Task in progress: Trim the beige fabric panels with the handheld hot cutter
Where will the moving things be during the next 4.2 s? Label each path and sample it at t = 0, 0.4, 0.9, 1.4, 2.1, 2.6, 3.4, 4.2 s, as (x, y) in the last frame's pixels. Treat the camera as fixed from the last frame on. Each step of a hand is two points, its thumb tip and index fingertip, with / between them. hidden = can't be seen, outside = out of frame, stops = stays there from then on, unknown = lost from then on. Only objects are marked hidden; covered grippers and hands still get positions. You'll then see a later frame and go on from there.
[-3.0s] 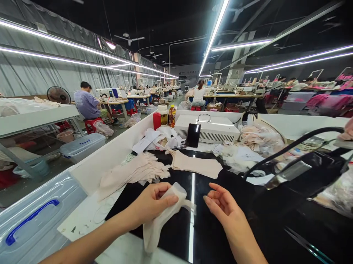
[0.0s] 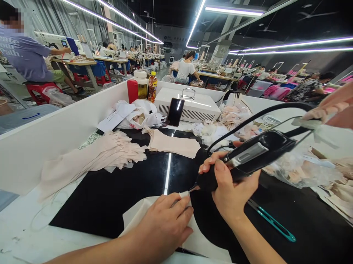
beige fabric panel: (174, 229) (175, 229) (174, 227) (150, 203) (147, 202) stops
black handheld hot cutter: (247, 158) (249, 159) (253, 161) (347, 209) hidden hidden hidden hidden
left hand: (194, 225)/(191, 212) (194, 222)/(192, 209) (190, 220)/(190, 207) (194, 228)/(197, 226) (198, 218)/(193, 231) (201, 219)/(193, 228) (202, 221)/(193, 228) (201, 219)/(200, 225)
right hand: (214, 158)/(235, 145) (210, 157)/(231, 143) (213, 158)/(234, 146) (256, 191)/(278, 170) (247, 195)/(274, 181) (239, 191)/(270, 180) (242, 191)/(271, 177) (242, 189)/(271, 183)

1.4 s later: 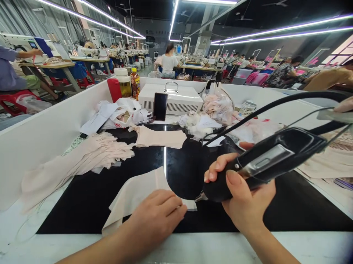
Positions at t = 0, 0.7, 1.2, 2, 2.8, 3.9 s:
black handheld hot cutter: (264, 163) (255, 164) (253, 165) (253, 165) (255, 164) (264, 168)
left hand: (181, 211)/(185, 209) (187, 202)/(183, 215) (189, 203)/(183, 212) (190, 204)/(184, 212) (189, 203)/(190, 208) (188, 202)/(189, 202)
right hand: (223, 167)/(241, 146) (216, 172)/(237, 156) (211, 169)/(236, 156) (213, 169)/(237, 153) (214, 167)/(236, 158) (220, 172)/(245, 155)

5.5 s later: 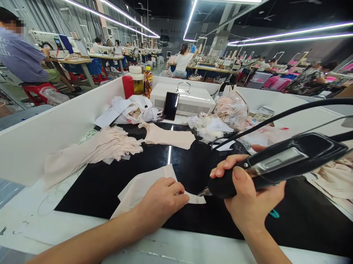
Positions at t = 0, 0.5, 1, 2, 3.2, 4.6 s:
beige fabric panel: (145, 191) (144, 191) (144, 192) (158, 192) (162, 207) (160, 211)
black handheld hot cutter: (275, 164) (281, 167) (275, 171) (271, 159) (238, 154) (232, 152)
left hand: (182, 200)/(184, 203) (184, 200)/(184, 203) (184, 199)/(183, 203) (166, 187)/(169, 188) (180, 208)/(189, 184) (177, 207)/(191, 187)
right hand: (228, 163)/(252, 148) (232, 168)/(254, 152) (229, 170)/(251, 154) (233, 157)/(256, 148) (208, 157)/(223, 150) (205, 154)/(219, 148)

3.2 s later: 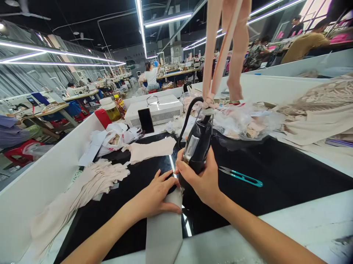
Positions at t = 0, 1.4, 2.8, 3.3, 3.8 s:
beige fabric panel: (164, 224) (163, 229) (163, 230) (163, 232) (164, 236)
black handheld hot cutter: (197, 148) (193, 148) (193, 146) (195, 150) (199, 157)
right hand: (175, 161)/(187, 149) (173, 159)/(184, 148) (174, 155)/(186, 150) (175, 161)/(185, 154) (174, 168)/(187, 159)

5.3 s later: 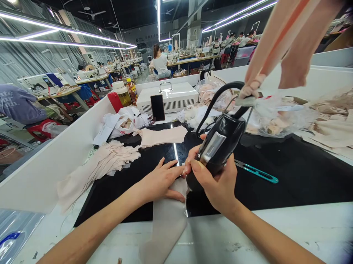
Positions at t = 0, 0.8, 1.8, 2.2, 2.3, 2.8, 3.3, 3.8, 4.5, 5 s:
beige fabric panel: (168, 216) (164, 210) (171, 209) (174, 205) (175, 204) (173, 204) (172, 203) (172, 204) (172, 206) (169, 208)
black handheld hot cutter: (217, 150) (235, 140) (234, 151) (198, 125) (194, 124) (190, 128) (199, 127) (200, 129) (199, 130) (206, 132)
left hand: (184, 203)/(190, 171) (170, 206)/(177, 211) (175, 186)/(178, 183) (173, 185)/(178, 184) (173, 186)/(178, 185) (172, 185)/(178, 184) (173, 186)/(178, 184) (174, 186)/(178, 184) stops
right hand: (187, 158)/(203, 142) (202, 151)/(216, 132) (208, 153)/(222, 135) (175, 136)/(189, 122) (172, 137)/(185, 122) (170, 138)/(181, 126) (176, 141)/(188, 127) (175, 140)/(190, 127) (176, 142)/(189, 129) (180, 145)/(194, 131)

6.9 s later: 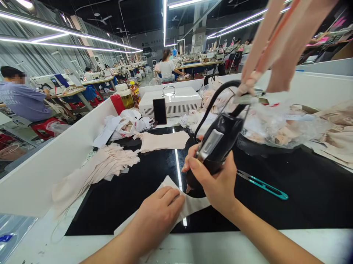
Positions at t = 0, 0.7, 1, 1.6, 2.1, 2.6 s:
black handheld hot cutter: (216, 148) (254, 159) (250, 156) (252, 161) (240, 156) (235, 154)
left hand: (179, 204)/(185, 200) (187, 208)/(193, 208) (185, 209)/(193, 210) (190, 209)/(194, 210) (186, 210)/(195, 204) (187, 212)/(197, 207)
right hand: (186, 155)/(202, 146) (209, 168)/(228, 152) (205, 166)/(225, 156) (211, 174)/(224, 155) (203, 165)/(220, 153) (197, 164)/(215, 153)

